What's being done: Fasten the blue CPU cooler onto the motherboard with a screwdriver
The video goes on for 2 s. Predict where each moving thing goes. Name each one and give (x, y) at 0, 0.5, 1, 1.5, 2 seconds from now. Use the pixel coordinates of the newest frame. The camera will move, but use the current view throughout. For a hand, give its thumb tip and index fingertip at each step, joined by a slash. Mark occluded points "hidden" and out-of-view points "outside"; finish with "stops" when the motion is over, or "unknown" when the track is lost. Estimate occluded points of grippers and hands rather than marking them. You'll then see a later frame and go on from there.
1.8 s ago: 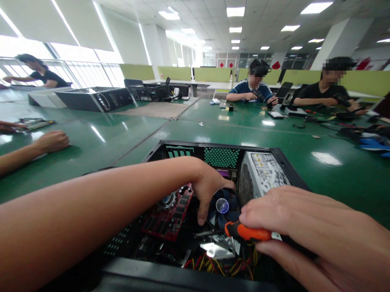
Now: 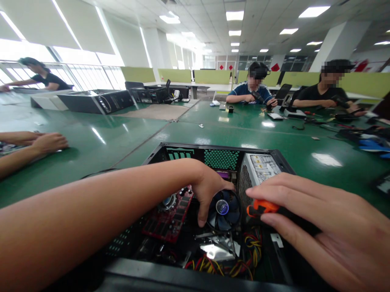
orange and black screwdriver: (257, 209) (256, 206) (242, 231) (234, 228) (232, 234)
right hand: (270, 212)/(248, 203) (284, 241)/(263, 213) (272, 256)/(248, 226) (279, 269)/(254, 242) (283, 248)/(245, 247)

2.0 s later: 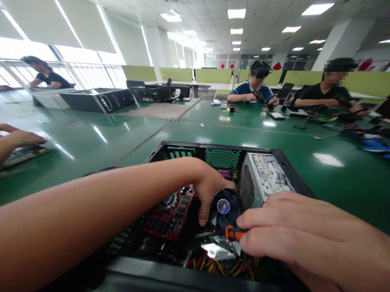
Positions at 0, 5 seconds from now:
left hand: (199, 223)/(231, 205) (193, 236)/(227, 218)

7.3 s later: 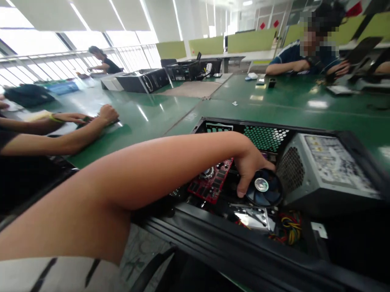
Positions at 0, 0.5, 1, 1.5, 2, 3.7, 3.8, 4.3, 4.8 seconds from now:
orange and black screwdriver: hidden hidden hidden (388, 155) (384, 158) hidden hidden hidden outside
left hand: (241, 198)/(272, 188) (243, 184)/(273, 180) (259, 184)/(284, 176) (264, 189)/(283, 183) (261, 188)/(286, 181) (263, 185)/(285, 175) (262, 184)/(287, 174) (266, 191)/(291, 175) (264, 192)/(287, 177)

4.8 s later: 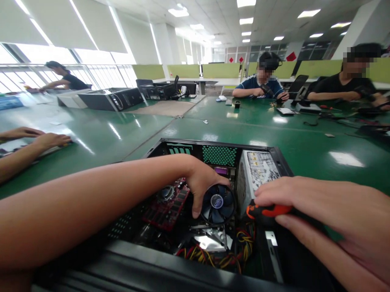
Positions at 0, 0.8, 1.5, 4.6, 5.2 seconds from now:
orange and black screwdriver: (263, 212) (257, 207) (257, 208) hidden (291, 222)
left hand: (192, 220)/(226, 198) (190, 219)/(224, 199) (188, 218)/(223, 198) (190, 217)/(223, 199) (191, 228)/(233, 196)
right hand: (272, 261)/(250, 236) (276, 259)/(256, 235) (284, 254)/(265, 232) unknown

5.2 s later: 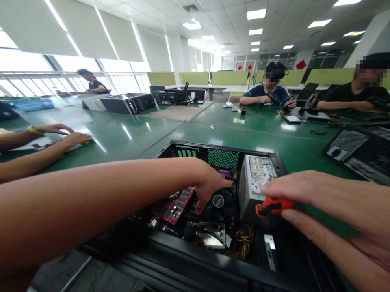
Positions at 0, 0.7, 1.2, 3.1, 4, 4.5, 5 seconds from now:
orange and black screwdriver: (270, 207) (245, 191) (246, 197) (191, 225) (198, 226) (231, 221) (240, 216)
left hand: (195, 211)/(232, 192) (195, 220)/(231, 190) (188, 213)/(228, 190) (182, 221)/(222, 196) (176, 221)/(218, 196) (186, 208)/(220, 195) (189, 218)/(224, 197)
right hand: (261, 267)/(257, 245) (249, 239)/(247, 224) (248, 237)/(243, 222) (207, 221)/(183, 225) (196, 229)/(192, 230) (230, 229)/(224, 217) (247, 224)/(234, 209)

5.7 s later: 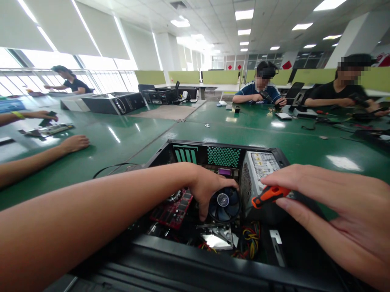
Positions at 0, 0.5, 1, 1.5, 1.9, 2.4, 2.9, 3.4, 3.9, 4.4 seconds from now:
orange and black screwdriver: (266, 196) (264, 196) (265, 200) (261, 200) (260, 197) (272, 211) (276, 203) (260, 201) (257, 201) (247, 221)
left hand: (199, 224)/(235, 194) (198, 221)/(235, 193) (198, 222)/(235, 193) (195, 225)/(235, 194) (193, 224)/(233, 196) (192, 230)/(236, 197) (198, 226)/(237, 194) (196, 223)/(235, 195) (198, 222)/(236, 194) (194, 221)/(232, 191)
right hand: (284, 221)/(266, 198) (294, 230)/(278, 203) (287, 201)/(263, 194) (290, 235)/(270, 209) (290, 197)/(263, 191) (294, 209)/(263, 206) (298, 199)/(268, 198) (277, 226)/(257, 200) (275, 200)/(248, 198) (264, 245)/(258, 221)

